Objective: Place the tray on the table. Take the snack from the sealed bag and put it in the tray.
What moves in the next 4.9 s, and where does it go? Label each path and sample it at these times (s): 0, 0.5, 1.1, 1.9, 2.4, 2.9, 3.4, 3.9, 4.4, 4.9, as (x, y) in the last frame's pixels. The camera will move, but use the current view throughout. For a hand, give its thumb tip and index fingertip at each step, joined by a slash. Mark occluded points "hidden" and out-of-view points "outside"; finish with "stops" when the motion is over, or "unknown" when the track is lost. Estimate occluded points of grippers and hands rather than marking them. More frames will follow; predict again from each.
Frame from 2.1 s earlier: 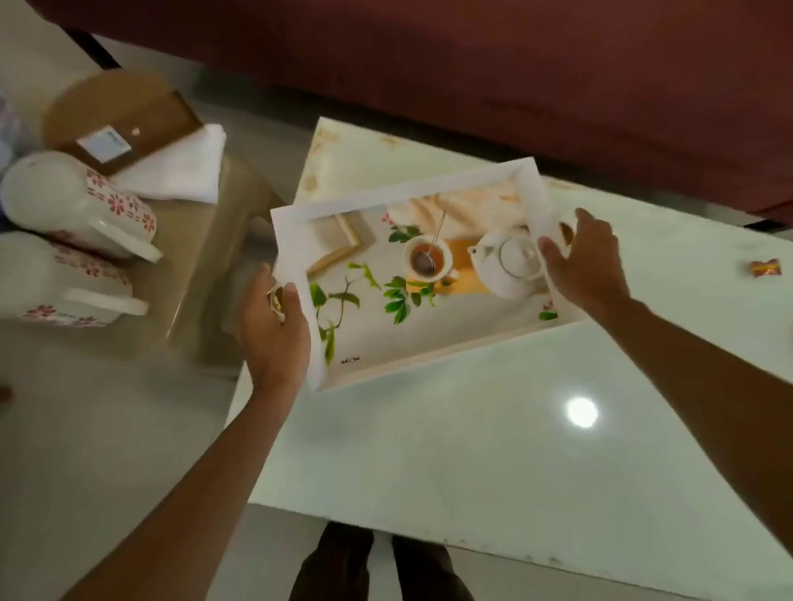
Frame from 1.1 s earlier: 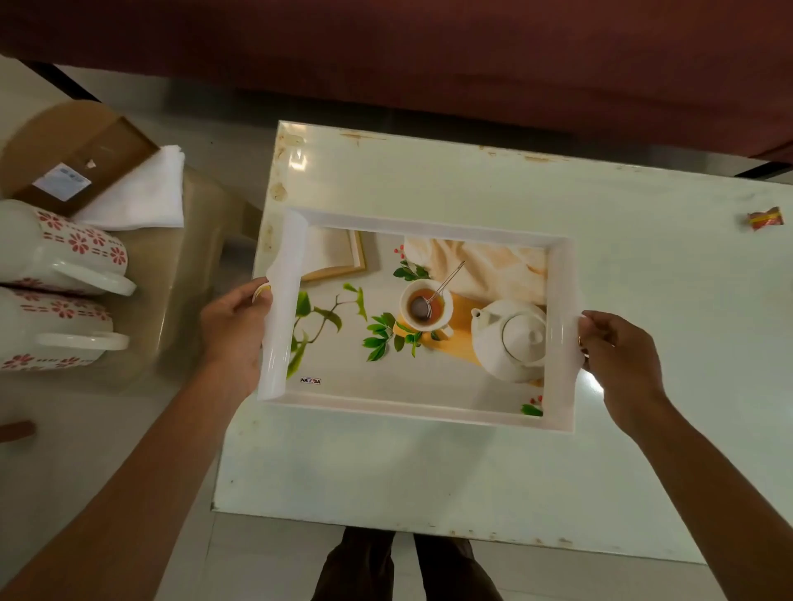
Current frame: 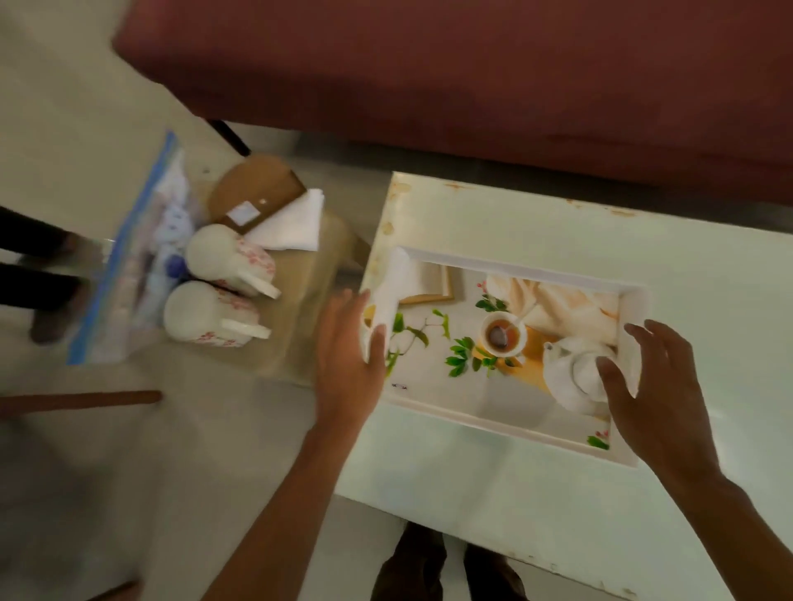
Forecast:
clear zip bag with blue seal: (139, 254) (139, 254) (108, 232) (54, 238) (495, 331) (569, 379) (533, 370) (539, 377) (514, 369) (510, 358)
left hand: (379, 326)/(365, 298) (262, 387)/(241, 343) (95, 273)/(102, 253) outside (551, 476)/(528, 460) (612, 338)/(566, 324) (541, 317)/(552, 335) (602, 321)/(540, 308) (505, 309)/(509, 331) (504, 309)/(499, 323)
right hand: (604, 362)/(631, 327) (455, 392)/(481, 333) (187, 360)/(205, 287) outside (532, 392)/(509, 392) (568, 387)/(580, 376) (564, 365)/(562, 370) (561, 355)/(548, 348) (552, 350)/(535, 359) (552, 348)/(548, 403)

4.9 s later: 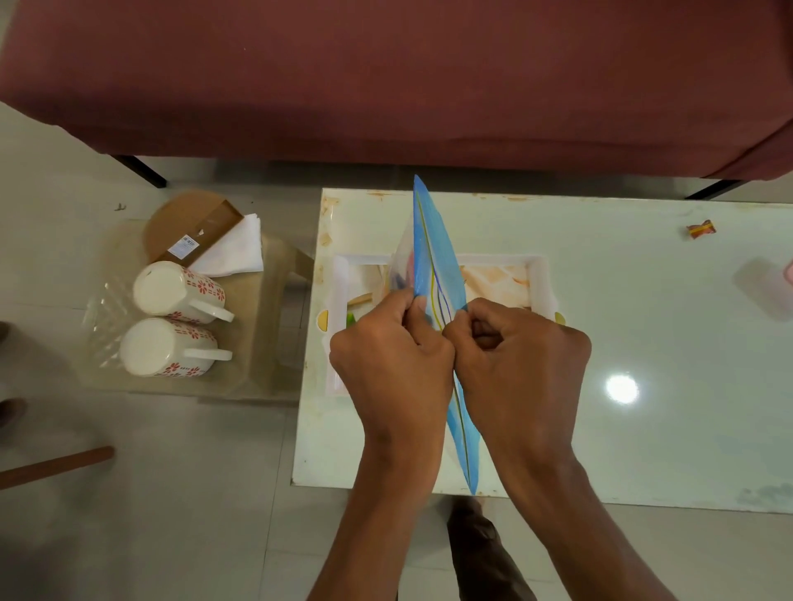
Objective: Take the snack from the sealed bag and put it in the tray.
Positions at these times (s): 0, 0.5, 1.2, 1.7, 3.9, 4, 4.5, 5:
clear zip bag with blue seal: (440, 325) (437, 318) (438, 312) (442, 318) (397, 339) (398, 336) (418, 327) (427, 328)
orange Kurkure snack packet: hidden hidden (469, 309) (469, 309) (663, 232) (629, 254) (544, 289) (550, 294)
left hand: (426, 288)/(425, 299) (420, 285)/(418, 304) (308, 280)/(315, 280) (339, 290)/(344, 289) (319, 328)/(317, 325) (315, 325)/(313, 320) (336, 308)/(332, 305) (344, 314)/(341, 304)
right hand: (462, 309)/(466, 347) (462, 308)/(467, 346) (585, 302)/(569, 317) (549, 290)/(536, 298) (757, 183)/(736, 160) (665, 220)/(671, 204) (563, 270)/(566, 266) (587, 278)/(598, 263)

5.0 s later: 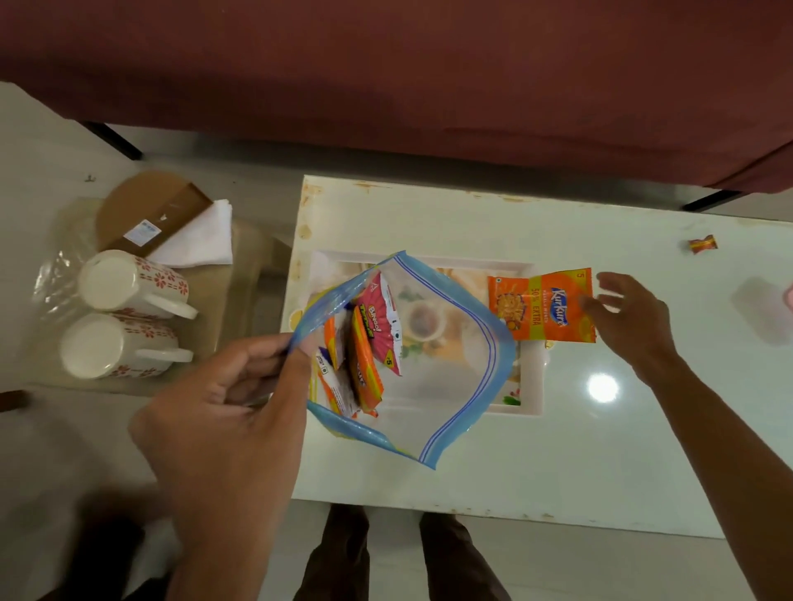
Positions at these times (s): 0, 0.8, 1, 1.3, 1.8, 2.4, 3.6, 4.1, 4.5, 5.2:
clear zip bag with blue seal: (399, 359) (397, 382) (385, 384) (367, 364) (398, 330) (436, 344) (472, 382) (424, 326) (410, 332) (404, 351)
orange Kurkure snack packet: (541, 306) (566, 302) stops
pink snack packet: (380, 321) (399, 328) (390, 331) (445, 329) (603, 357) (546, 370) (558, 377) stops
orange Kurkure snack packet: (364, 362) (364, 362) (364, 362) (364, 362) (364, 362) (364, 362) (425, 352) (516, 326) (625, 296) (516, 304)
left hand: (302, 339)/(298, 328) (320, 383)/(307, 362) (307, 364)/(301, 352) (305, 333)/(290, 328) (307, 308)/(304, 297) (346, 313)/(333, 308) (381, 353)/(370, 337) (326, 288)/(329, 282) (299, 296)/(304, 294) (302, 307)/(318, 310)
right hand: (582, 294)/(595, 278) (398, 333)/(410, 322) (401, 336)/(408, 332) (438, 355)/(457, 325) (630, 368)/(628, 356) (572, 373)/(571, 369) (435, 350)/(422, 328) unknown

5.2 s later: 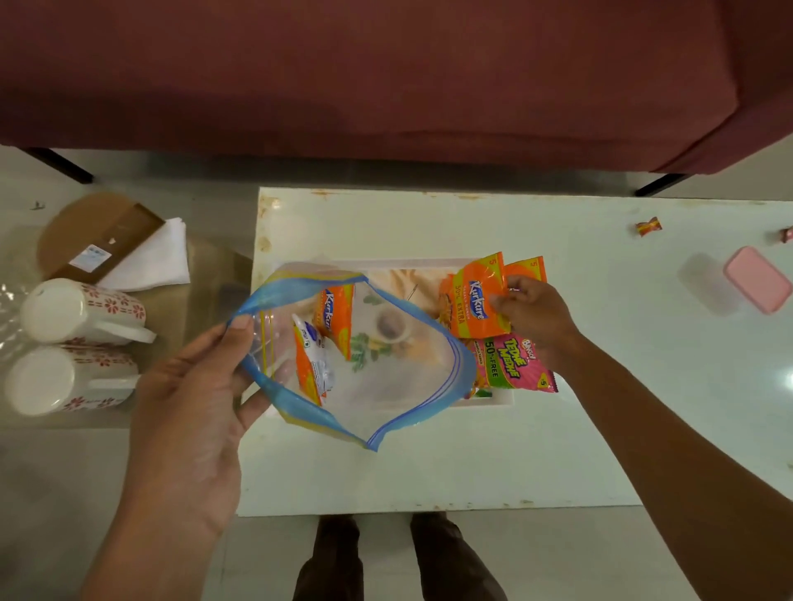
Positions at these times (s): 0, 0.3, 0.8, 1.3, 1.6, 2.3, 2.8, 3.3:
clear zip bag with blue seal: (356, 356) (362, 357) (359, 368) (352, 407) (320, 384) (318, 330) (318, 333) (344, 348)
orange Kurkure snack packet: (475, 299) (482, 294) (490, 288) stops
orange Kurkure snack packet: (335, 315) (335, 315) (335, 315) (348, 340) (320, 337) (632, 305) (475, 364) (467, 365)
left hand: (248, 321)/(263, 323) (241, 325)/(264, 314) (263, 331)/(290, 323) (243, 381)/(271, 361) (212, 352)/(229, 341) (196, 315)/(212, 306) (192, 317)/(216, 304) (223, 335)/(245, 323)
right hand: (486, 295)/(489, 285) (500, 287)/(511, 271) (409, 349)/(373, 344) (361, 342)/(366, 350) (349, 343)/(329, 312) (718, 379)/(772, 346) (493, 351)/(505, 330) (524, 306)/(525, 291)

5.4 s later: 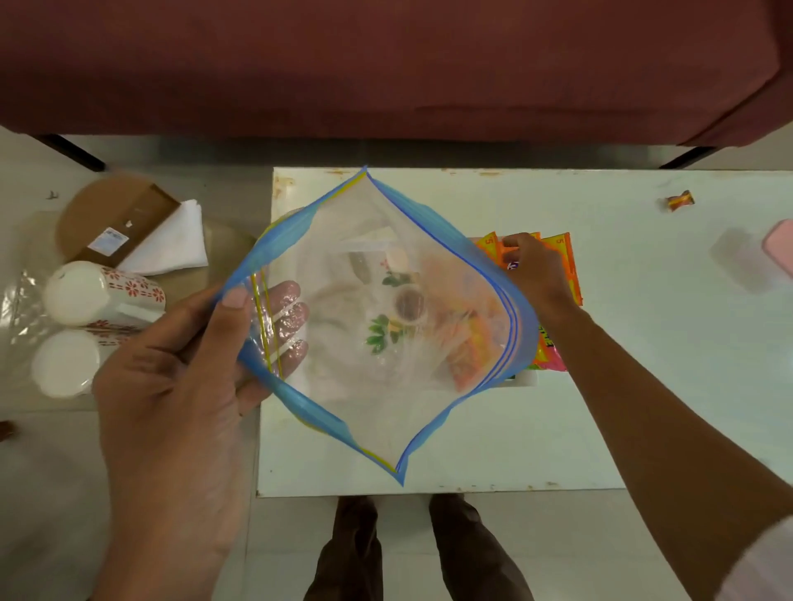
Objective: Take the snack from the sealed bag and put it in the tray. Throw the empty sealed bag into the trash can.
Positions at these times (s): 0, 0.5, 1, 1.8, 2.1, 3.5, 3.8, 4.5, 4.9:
clear zip bag with blue seal: (382, 322) (564, 426) (670, 347) outside outside outside outside outside outside
left hand: (234, 298)/(243, 281) (422, 373)/(431, 316) (716, 458)/(657, 344) outside outside outside outside outside outside
right hand: (493, 264)/(501, 248) (496, 467)/(507, 285) (623, 358)/(569, 309) (768, 382)/(786, 362) outside outside outside outside outside

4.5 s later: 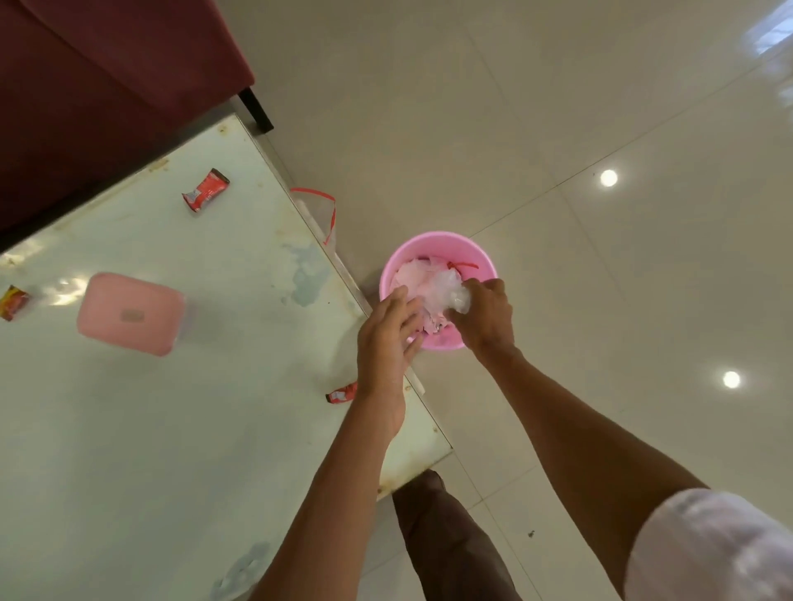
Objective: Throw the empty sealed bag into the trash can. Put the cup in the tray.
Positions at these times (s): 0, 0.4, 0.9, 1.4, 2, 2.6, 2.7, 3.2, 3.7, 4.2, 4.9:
clear zip bag with blue seal: (444, 294) (413, 303) (413, 303) (413, 303) hidden hidden hidden hidden hidden hidden hidden
left hand: (404, 293)/(419, 288) (319, 280)/(360, 272) (265, 335)/(276, 313) outside/(16, 547) outside outside outside outside outside outside outside
right hand: (448, 314)/(464, 284) (424, 314)/(449, 265) (393, 321)/(403, 267) (149, 484)/(147, 411) outside outside outside outside outside outside outside

